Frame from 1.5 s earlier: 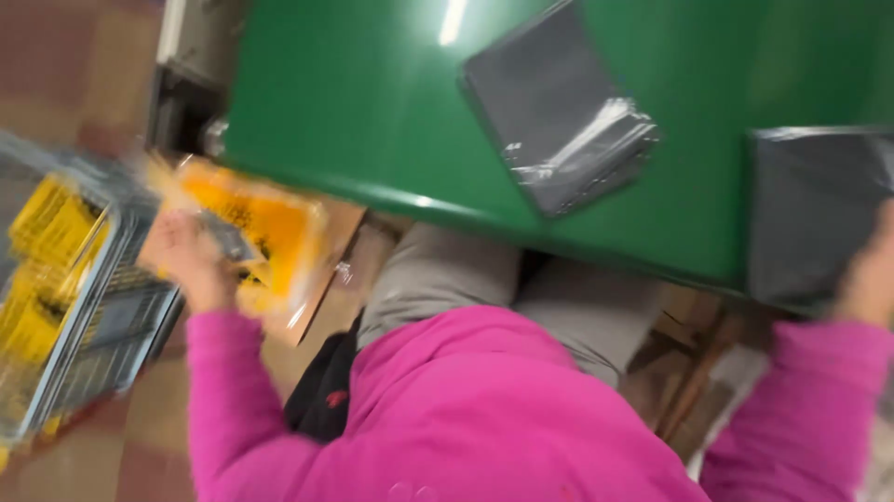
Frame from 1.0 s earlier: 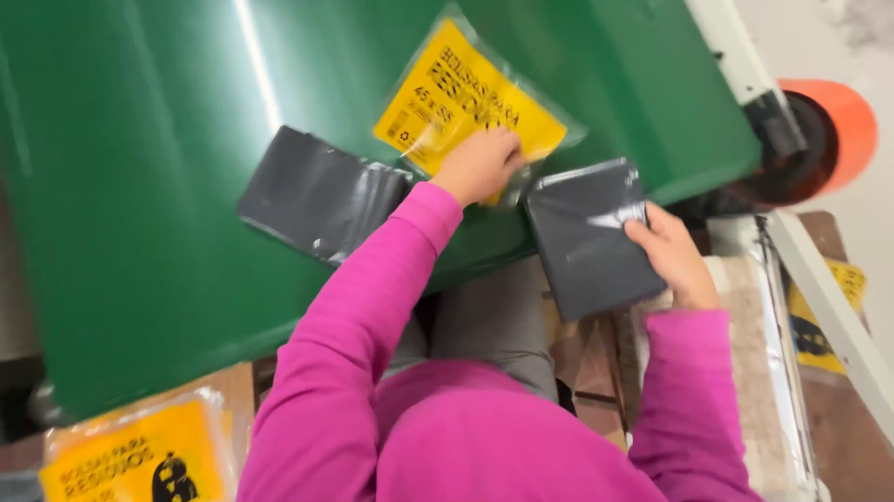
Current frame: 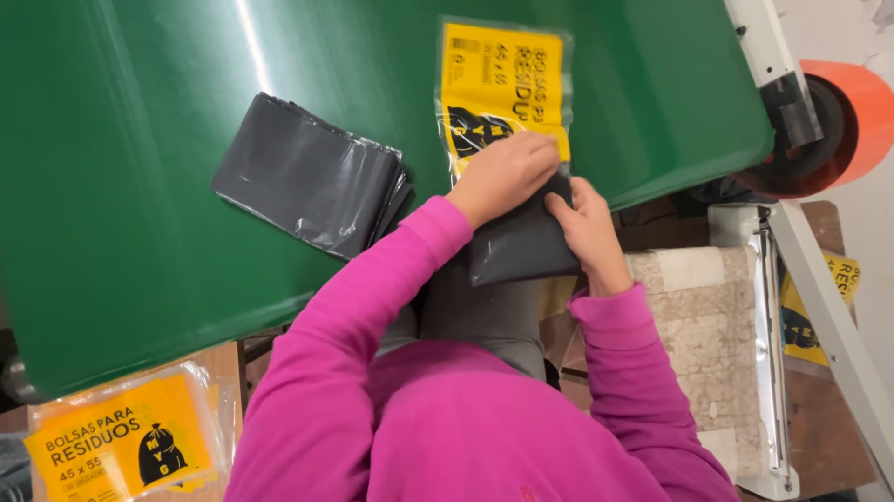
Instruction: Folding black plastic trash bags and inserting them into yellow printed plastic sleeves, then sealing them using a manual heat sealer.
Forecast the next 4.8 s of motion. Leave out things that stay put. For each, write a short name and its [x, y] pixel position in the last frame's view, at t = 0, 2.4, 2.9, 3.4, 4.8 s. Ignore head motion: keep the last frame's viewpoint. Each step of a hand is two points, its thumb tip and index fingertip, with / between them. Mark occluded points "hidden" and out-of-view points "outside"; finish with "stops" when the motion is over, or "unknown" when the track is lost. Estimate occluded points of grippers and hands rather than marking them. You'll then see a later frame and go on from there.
yellow printed plastic sleeve: [503, 100] [536, 91] stops
yellow printed plastic sleeve: [123, 441] [123, 441] [105, 461] [46, 480] [317, 101]
folded black trash bags: [310, 176] [331, 248] [391, 192] [425, 160] [394, 253]
left hand: [547, 168]/[544, 160] [347, 192]/[302, 154] [185, 443]/[159, 444] [54, 473]/[66, 460] [388, 163]/[381, 155]

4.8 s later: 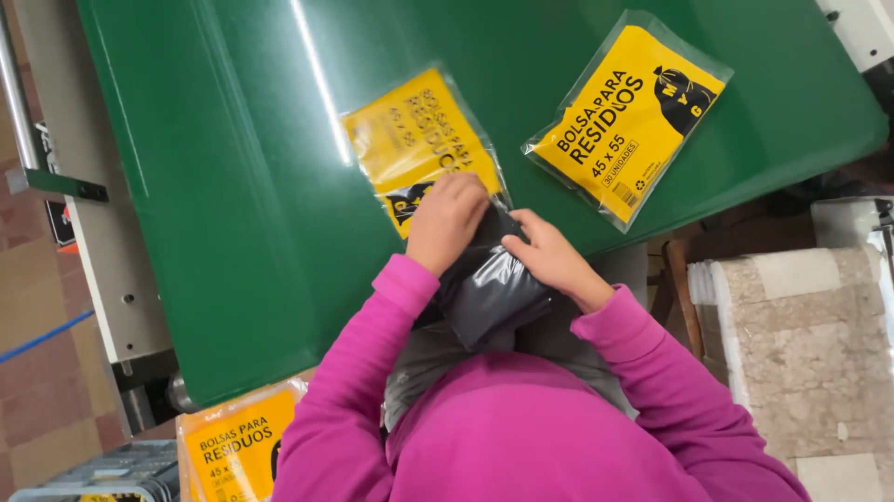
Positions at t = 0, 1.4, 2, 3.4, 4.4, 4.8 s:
yellow printed plastic sleeve: [423, 156] [769, 369] outside [786, 348] [858, 327] [871, 332]
folded black trash bags: [489, 282] [797, 298] outside hidden hidden hidden
left hand: [484, 203]/[478, 196] [679, 283]/[736, 256] outside [835, 272]/[826, 267] [887, 260]/[877, 252] [592, 46]/[565, 34]
right hand: [504, 240]/[509, 214] [792, 327]/[831, 303] outside outside [843, 302]/outside [822, 267]/[838, 252]

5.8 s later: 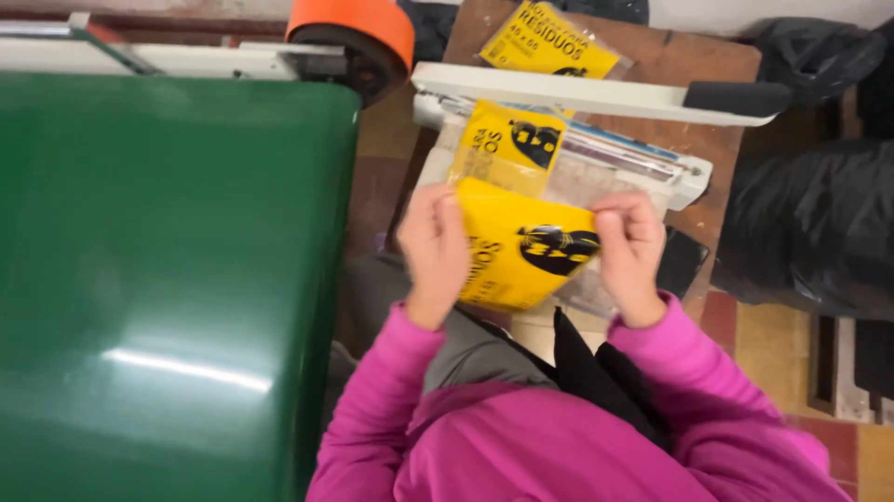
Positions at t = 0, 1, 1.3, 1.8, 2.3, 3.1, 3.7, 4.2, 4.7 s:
yellow printed plastic sleeve: [520, 248] [604, 205] stops
white heat sealer arm: [601, 95] [601, 95] [601, 95] [571, 106] [557, 121] [597, 132] stops
left hand: [448, 199]/[452, 191] [602, 172]/[593, 137] [628, 214]/[620, 154] [633, 221]/[620, 164] [628, 215]/[616, 164] [546, 170]/[501, 132] [538, 177]/[488, 142] [526, 187]/[475, 156] [631, 213]/[620, 168]
right hand: [604, 213]/[599, 210] [671, 148]/[674, 152] [686, 126]/[689, 127] [634, 106]/[656, 108] [623, 129]/[641, 127] [638, 136]/[643, 128] [638, 134]/[643, 127] [637, 131]/[644, 124] [633, 137]/[646, 132]

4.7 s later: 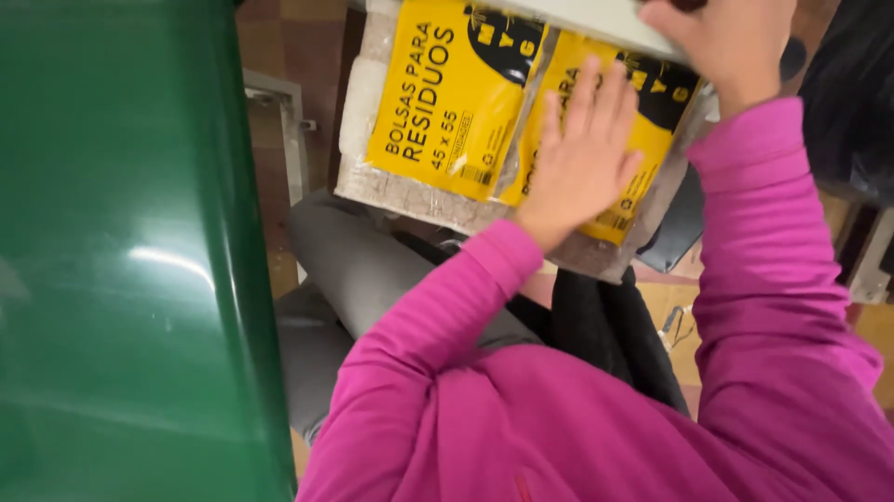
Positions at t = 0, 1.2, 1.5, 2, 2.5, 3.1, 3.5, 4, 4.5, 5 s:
yellow printed plastic sleeve: [603, 132] [603, 132] [603, 132] [593, 132] [534, 128] [206, 477] outside outside outside hidden
yellow printed plastic sleeve: [454, 98] [454, 98] [454, 90] [466, 108] [336, 184] outside outside outside outside hidden
white heat sealer arm: [601, 17] outside outside outside outside outside hidden hidden hidden hidden
left hand: [635, 154]/[626, 84] [489, 119]/[440, 70] [453, 101]/[382, 44] [445, 121]/[413, 102] [327, 229]/[304, 223] outside outside outside outside outside
right hand: [656, 21]/[679, 8] [659, 6]/outside outside [653, 114]/[680, 101] [576, 120]/[575, 89] [161, 484]/[136, 480] outside outside outside outside

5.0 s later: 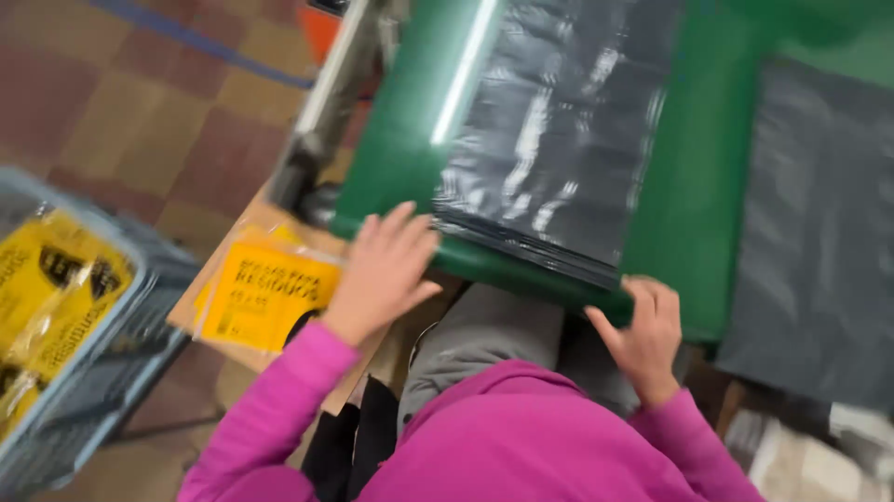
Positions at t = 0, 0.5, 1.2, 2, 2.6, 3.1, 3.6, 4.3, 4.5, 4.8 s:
stack of black trash bags: [562, 125] [588, 153] [627, 167] [592, 164] [599, 188] [575, 212] [602, 234] [604, 204] [604, 188] [604, 188]
stack of black trash bags: [817, 230] [817, 230] [817, 230] [817, 230] [817, 230] [817, 230] [817, 230] [817, 230] [791, 276] [818, 268]
left hand: [434, 291]/[432, 235] [533, 244]/[530, 235] [529, 196]/[526, 180] [538, 112]/[524, 113] [508, 110]/[506, 100] [546, 242]/[561, 188] [592, 244]/[594, 243] [690, 289]/[729, 224] [744, 365]/[804, 357] [819, 321]/[859, 323]
right hand: [592, 308]/[626, 280] [591, 292]/[622, 234] [670, 283]/[677, 266] [662, 96]/[677, 80] [632, 247]/[644, 212] [610, 224]/[640, 184] [584, 291]/[590, 260] [683, 378]/[680, 362] [718, 391]/[728, 376] outside

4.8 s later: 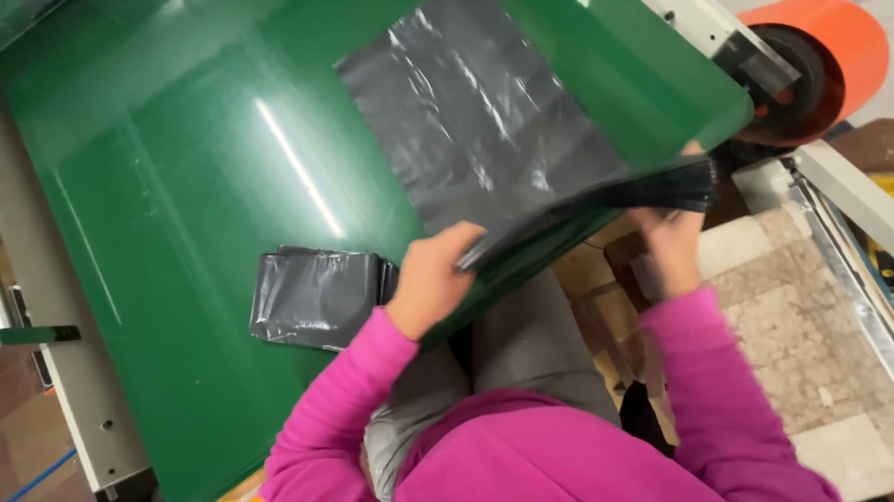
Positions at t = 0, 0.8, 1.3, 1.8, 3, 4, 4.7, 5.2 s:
stack of black trash bags: [503, 139] [438, 113] [429, 103] [464, 143] [501, 170] hidden hidden [504, 183]
left hand: [469, 254]/[483, 232] [378, 145]/[373, 155] [380, 142]/[377, 154] [379, 163]/[372, 165] [502, 164]/[494, 211] [402, 375]/[393, 372] outside [164, 473]/[166, 469]
right hand: [628, 199]/[686, 146] [484, 50]/[523, 9] outside [574, 147]/[549, 130] [538, 246]/[524, 230] unknown

